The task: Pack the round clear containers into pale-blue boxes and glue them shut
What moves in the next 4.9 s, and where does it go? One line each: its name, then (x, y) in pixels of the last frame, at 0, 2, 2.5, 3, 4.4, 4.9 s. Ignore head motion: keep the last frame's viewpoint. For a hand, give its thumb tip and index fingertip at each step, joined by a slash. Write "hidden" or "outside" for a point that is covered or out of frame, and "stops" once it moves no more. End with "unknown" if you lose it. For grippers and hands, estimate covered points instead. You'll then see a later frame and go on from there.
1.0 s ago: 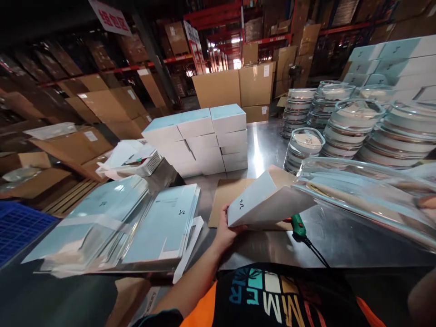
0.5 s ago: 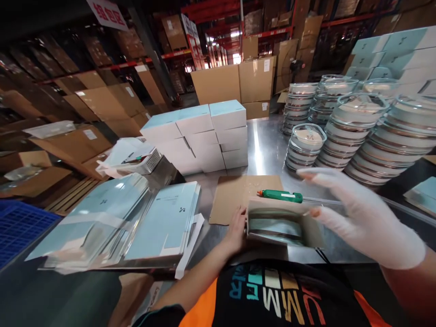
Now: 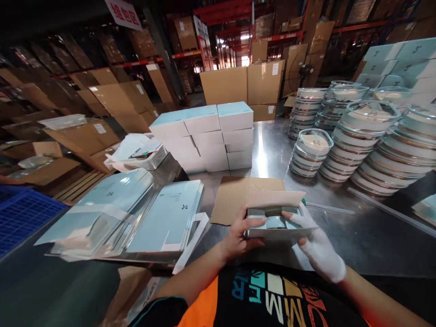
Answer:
pale-blue box: (275, 224) (263, 214) (258, 215) (261, 216) stops
green glue gun: (303, 202) hidden (294, 208) (298, 224) (310, 223) (314, 198)
left hand: (262, 245)/(259, 224) (258, 215)/(249, 199) (244, 206)/(241, 196) (251, 214)/(247, 201) (257, 217)/(252, 202) (253, 212)/(247, 199)

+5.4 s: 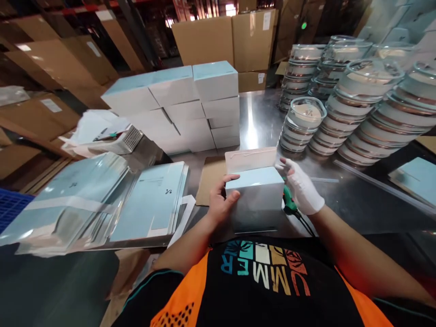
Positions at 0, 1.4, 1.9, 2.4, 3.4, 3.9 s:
pale-blue box: (255, 195) (257, 209) (253, 213) (261, 217) (116, 69) (120, 65)
left hand: (239, 192)/(237, 178) (244, 223)/(251, 210) (246, 227)/(255, 215) (249, 229)/(242, 196) (75, 39)/(88, 61) (79, 40)/(87, 56)
right hand: (277, 170)/(272, 164) (288, 228)/(283, 180) (264, 222)/(255, 194) (261, 221)/(259, 191) (256, 204)/(253, 202) (258, 203)/(256, 206)

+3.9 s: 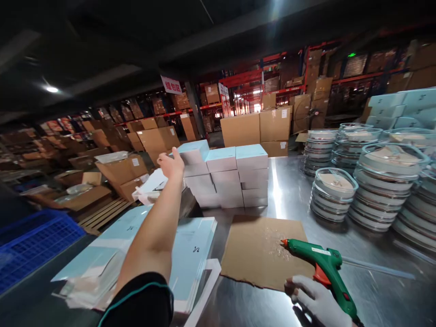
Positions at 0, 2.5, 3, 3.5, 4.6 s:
pale-blue box: (191, 254) (191, 253) (286, 269) (320, 256) (285, 273)
left hand: (177, 145)/(176, 150) (180, 243)/(169, 243) (253, 249)/(260, 247) (297, 271)/(257, 213) (261, 230)/(257, 215)
right hand: (291, 290)/(289, 294) (293, 297)/(292, 298) (315, 254)/(293, 230) (344, 265)/(316, 223) unknown

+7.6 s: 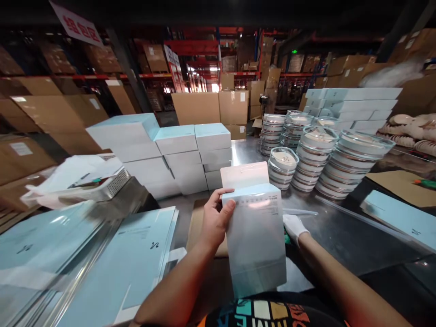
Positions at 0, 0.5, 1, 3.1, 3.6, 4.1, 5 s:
pale-blue box: (253, 232) (273, 246) (273, 241) (235, 202) (228, 192) (304, 174) (276, 214)
round clear container: (283, 159) (283, 159) (283, 159) (305, 162) (302, 164) (303, 175) (309, 240)
left hand: (236, 198)/(233, 192) (262, 223)/(255, 213) (264, 233)/(267, 225) (229, 227)/(208, 206) (228, 219)/(220, 211) (292, 198)/(295, 195) unknown
right hand: (273, 207)/(283, 219) (292, 206)/(280, 198) (294, 236)/(285, 226) (314, 167)/(311, 167) (304, 166)/(302, 167) (308, 173)/(308, 177) (307, 215)/(307, 217)

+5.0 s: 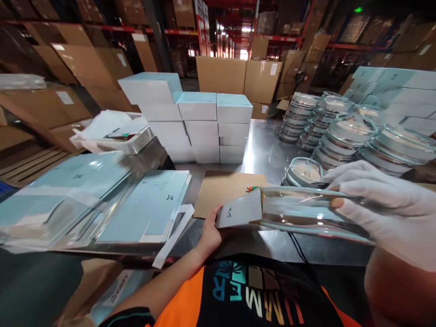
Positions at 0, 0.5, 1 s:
pale-blue box: (282, 196) (262, 212) (257, 219)
round clear container: (313, 213) (259, 197) (253, 216)
right hand: (317, 196)/(316, 197) (282, 228)/(297, 194) (285, 235)/(269, 204)

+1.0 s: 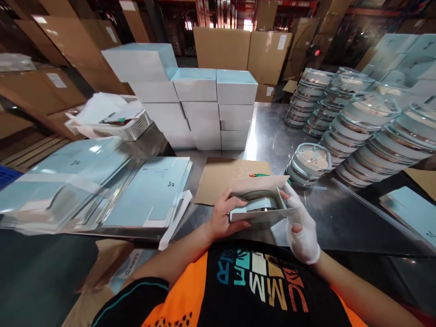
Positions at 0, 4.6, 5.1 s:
green glue gun: (259, 175) (270, 194) (272, 193)
right hand: (291, 223)/(273, 192) (288, 185)/(296, 200) unknown

